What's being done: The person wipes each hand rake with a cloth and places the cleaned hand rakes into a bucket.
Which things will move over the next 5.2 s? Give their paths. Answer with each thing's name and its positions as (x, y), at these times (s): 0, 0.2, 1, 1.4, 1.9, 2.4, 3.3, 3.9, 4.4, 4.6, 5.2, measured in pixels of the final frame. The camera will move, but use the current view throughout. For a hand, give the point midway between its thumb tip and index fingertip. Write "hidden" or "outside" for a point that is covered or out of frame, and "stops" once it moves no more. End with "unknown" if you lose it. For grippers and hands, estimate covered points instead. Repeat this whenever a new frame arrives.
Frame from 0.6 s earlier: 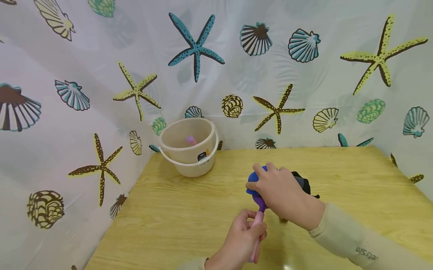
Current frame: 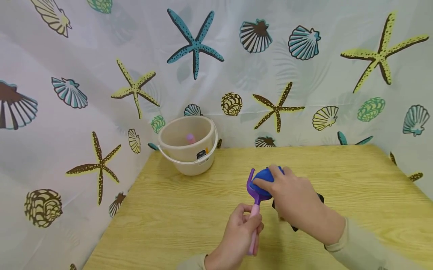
blue and black cloth: (267, 180) (267, 179) (268, 176) (267, 179) (265, 188) (276, 178) (270, 185) (261, 174) (264, 170) (264, 163) (252, 187)
right hand: (263, 190) (264, 189) (265, 184) (264, 188) (264, 191) (273, 182) (268, 189) (258, 183) (260, 178) (261, 168) (252, 192)

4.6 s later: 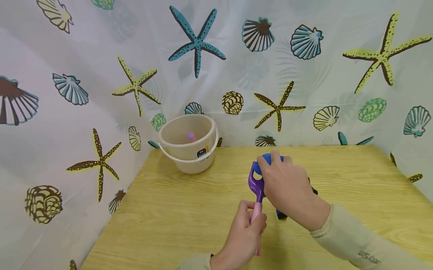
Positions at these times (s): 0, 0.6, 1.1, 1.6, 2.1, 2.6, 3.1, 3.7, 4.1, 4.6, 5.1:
purple hand rake with pink handle: (258, 203) (257, 211) (259, 206) (257, 204) (250, 199) (250, 200) (216, 162) (184, 120) (185, 128) (184, 138) (182, 140)
blue and black cloth: (265, 162) (253, 186) (257, 174) (268, 173) (264, 190) (276, 187) (282, 209) (291, 217) (297, 220) (300, 222) (302, 222)
left hand: (263, 207) (262, 211) (261, 207) (260, 207) (255, 200) (252, 201) (220, 170) (186, 128) (185, 131) (194, 139) (194, 140)
right hand: (262, 167) (252, 191) (253, 180) (263, 177) (261, 188) (265, 174) (268, 194) (277, 205) (284, 212) (290, 213) (290, 214)

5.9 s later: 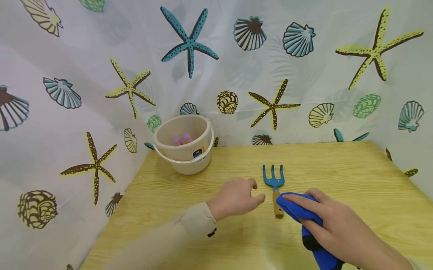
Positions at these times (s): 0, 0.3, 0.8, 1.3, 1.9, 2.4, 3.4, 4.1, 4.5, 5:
blue hand rake with wooden handle: (275, 190) (275, 190) (279, 190) (266, 187) (257, 198) (260, 204) (250, 198) (248, 199) (251, 203) (246, 199)
blue and black cloth: (303, 215) (301, 219) (309, 220) (308, 211) (290, 198) (273, 198) (262, 189) (261, 194) (265, 185) (263, 195)
left hand: (258, 191) (274, 206) (277, 204) (266, 199) (266, 213) (266, 219) (258, 214) (258, 215) (259, 219) (255, 214)
right hand: (289, 205) (286, 208) (294, 209) (294, 199) (278, 190) (269, 196) (259, 188) (258, 194) (263, 185) (259, 191)

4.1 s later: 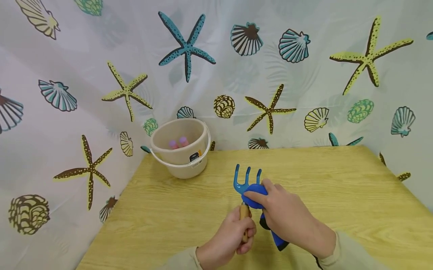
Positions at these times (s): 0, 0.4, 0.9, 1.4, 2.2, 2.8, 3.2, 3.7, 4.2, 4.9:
blue hand rake with wooden handle: (244, 202) (247, 206) (241, 203) (243, 206) (240, 208) (247, 211) (249, 210) (245, 213) (250, 215) (244, 212)
blue and black cloth: (258, 198) (262, 189) (260, 198) (264, 189) (255, 202) (254, 191) (259, 182) (257, 203) (257, 188) (245, 197)
left hand: (255, 219) (256, 223) (251, 217) (251, 220) (253, 220) (254, 227) (257, 227) (255, 227) (258, 230) (256, 227)
right hand: (254, 197) (260, 189) (255, 195) (260, 188) (252, 198) (251, 191) (254, 184) (248, 198) (257, 188) (243, 196)

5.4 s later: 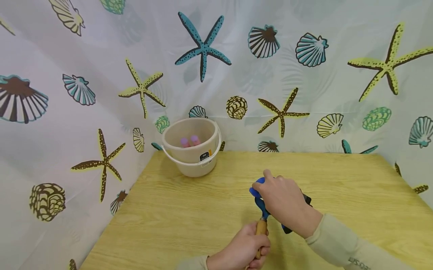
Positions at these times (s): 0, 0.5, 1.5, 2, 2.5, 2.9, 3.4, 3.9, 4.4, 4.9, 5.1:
blue hand rake with wooden handle: (264, 217) (262, 216) (257, 214) (255, 213) (257, 213) (255, 214) (256, 213) (253, 213) stops
blue and black cloth: (258, 187) (263, 178) (267, 197) (265, 204) (267, 198) (265, 207) (266, 205) (264, 210) (271, 197) (261, 200) (258, 198)
left hand: (268, 234) (267, 233) (263, 230) (263, 228) stops
right hand: (258, 188) (262, 182) (265, 198) (262, 206) (266, 198) (262, 209) (264, 208) (263, 213) (268, 201) (260, 206) (258, 201)

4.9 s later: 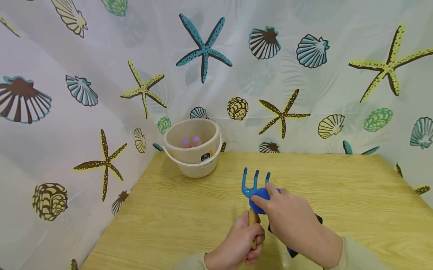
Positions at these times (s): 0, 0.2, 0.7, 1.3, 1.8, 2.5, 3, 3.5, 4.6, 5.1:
blue hand rake with wooden handle: (252, 209) (255, 210) (256, 213) (254, 210) (255, 213) (259, 218) (261, 218) (264, 218) (260, 216) (258, 212)
blue and black cloth: (262, 200) (259, 198) (253, 192) (277, 194) (276, 184) (267, 189) (257, 197) (266, 179) (270, 205) (269, 207)
left hand: (264, 226) (264, 227) (265, 231) (262, 228) (262, 230) (265, 234) (267, 236) (269, 236) (265, 231) (264, 229)
right hand: (261, 206) (258, 201) (255, 197) (273, 195) (271, 189) (265, 191) (257, 200) (265, 185) (271, 210) (269, 208)

